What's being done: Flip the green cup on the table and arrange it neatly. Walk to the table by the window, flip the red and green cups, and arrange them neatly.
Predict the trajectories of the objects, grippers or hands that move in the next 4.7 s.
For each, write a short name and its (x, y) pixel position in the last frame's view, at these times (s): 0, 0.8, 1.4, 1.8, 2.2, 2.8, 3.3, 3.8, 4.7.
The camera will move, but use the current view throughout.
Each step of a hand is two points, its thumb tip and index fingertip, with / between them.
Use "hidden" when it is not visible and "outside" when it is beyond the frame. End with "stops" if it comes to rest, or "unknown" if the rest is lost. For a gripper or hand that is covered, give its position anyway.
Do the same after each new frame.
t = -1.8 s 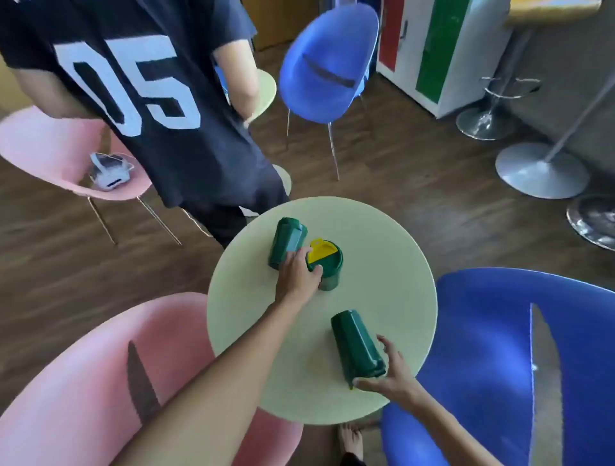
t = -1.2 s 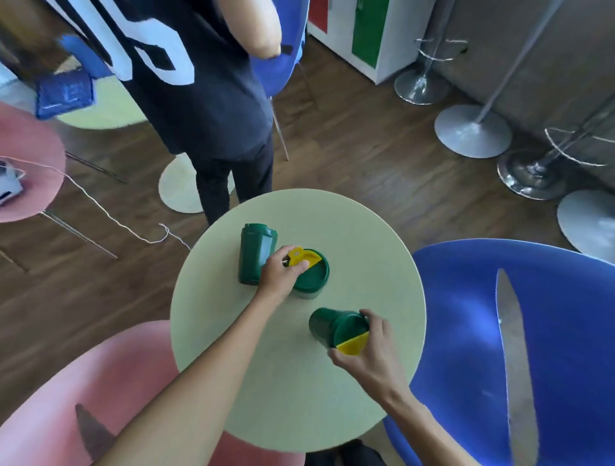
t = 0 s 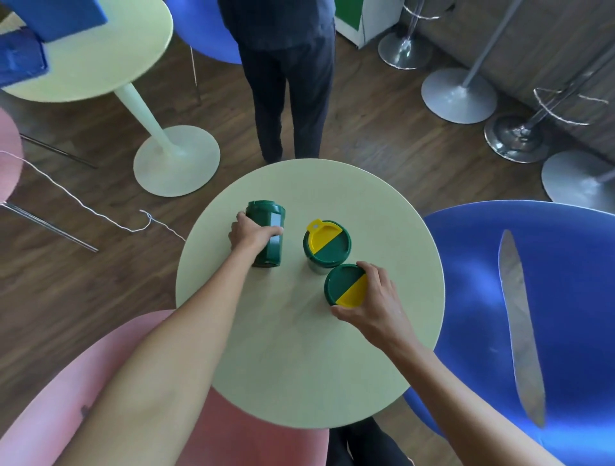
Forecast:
green cup with yellow lid flap: (345, 287) (345, 291) (342, 294) (337, 293) (339, 297) (373, 319) (373, 319) hidden hidden
green cup with yellow lid flap: (267, 233) (279, 276) (287, 275) (288, 276) (289, 275) (321, 314) hidden hidden hidden
left hand: (282, 228)/(245, 217) (293, 283)/(270, 260) (288, 273)/(277, 259) (289, 274)/(278, 261) (289, 273)/(279, 259) (385, 218)/(383, 206) outside outside outside
right hand: (334, 307)/(356, 261) (331, 308)/(357, 262) (329, 312)/(353, 265) (321, 311)/(348, 266) (318, 313)/(353, 260) (459, 231)/(455, 214) outside outside outside

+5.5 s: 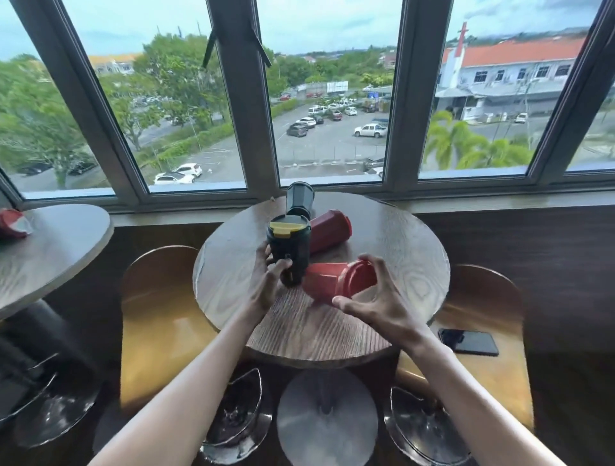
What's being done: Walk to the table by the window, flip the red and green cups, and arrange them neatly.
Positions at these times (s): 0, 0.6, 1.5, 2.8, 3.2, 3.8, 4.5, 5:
red cup with white lid flap: (338, 282) (336, 250) stops
red cup with white lid flap: (329, 231) (329, 231) (329, 231) (329, 208) stops
left hand: (293, 264)/(280, 243) (298, 281)/(280, 256) (304, 276)/(282, 253) (305, 274)/(283, 253) (303, 269)/(284, 249) (296, 189)/(289, 199) (301, 206)/(288, 183) (290, 190)/(295, 179)
right hand: (334, 304)/(355, 259) (308, 230)/(346, 211) (323, 276)/(346, 248) (332, 200)/(336, 198) (334, 206)/(336, 199) (327, 202)/(326, 198) stops

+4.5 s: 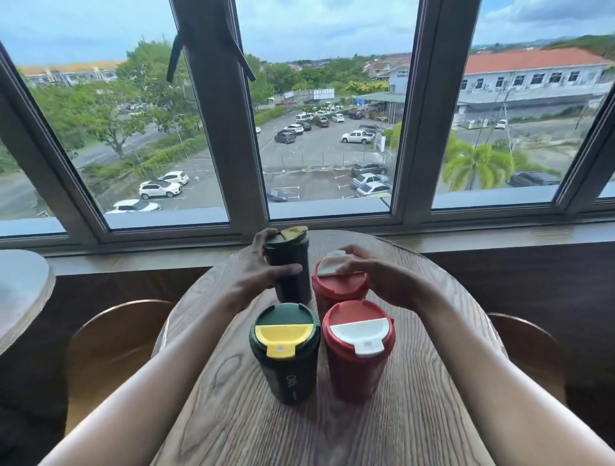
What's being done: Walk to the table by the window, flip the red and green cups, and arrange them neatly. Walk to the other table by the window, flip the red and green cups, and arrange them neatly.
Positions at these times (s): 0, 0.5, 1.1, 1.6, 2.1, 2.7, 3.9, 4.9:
dark green cup with yellow lid flap: (289, 264) (289, 273) (287, 275) (287, 283) (280, 285) hidden hidden hidden
left hand: (300, 270)/(282, 234) (285, 255)/(291, 234) (283, 264)/(274, 247) (286, 277)/(280, 256) (217, 264)/(217, 254) outside outside outside
right hand: (337, 273)/(330, 260) (337, 271)/(333, 258) (337, 270)/(335, 261) (346, 273)/(347, 274) (277, 241)/(275, 228) outside outside outside

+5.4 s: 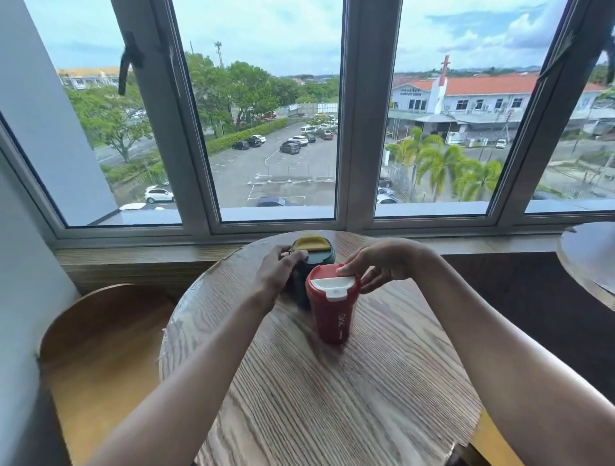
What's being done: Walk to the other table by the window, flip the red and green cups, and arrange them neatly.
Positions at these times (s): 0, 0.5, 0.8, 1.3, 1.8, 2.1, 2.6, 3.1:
red cup with white lid flap: (332, 302) (336, 294) (336, 288) (334, 292) (333, 302) stops
red cup with white lid flap: hidden (282, 274) (281, 271) (261, 281) (259, 285) (263, 299) (274, 304) (282, 301)
left hand: (306, 253)/(301, 251) (294, 257)/(289, 242) (291, 268)/(298, 261) (268, 293)/(261, 281) (284, 314)/(237, 286) (279, 324)/(254, 301) (290, 334)/(265, 307) (303, 333)/(268, 302)
right hand: (338, 274)/(339, 276) (340, 274)/(337, 278) (340, 274)/(338, 275) (340, 274)/(337, 276) (340, 277)/(335, 277) (369, 270)/(345, 278) (328, 339)/(342, 303) (328, 339)/(346, 301)

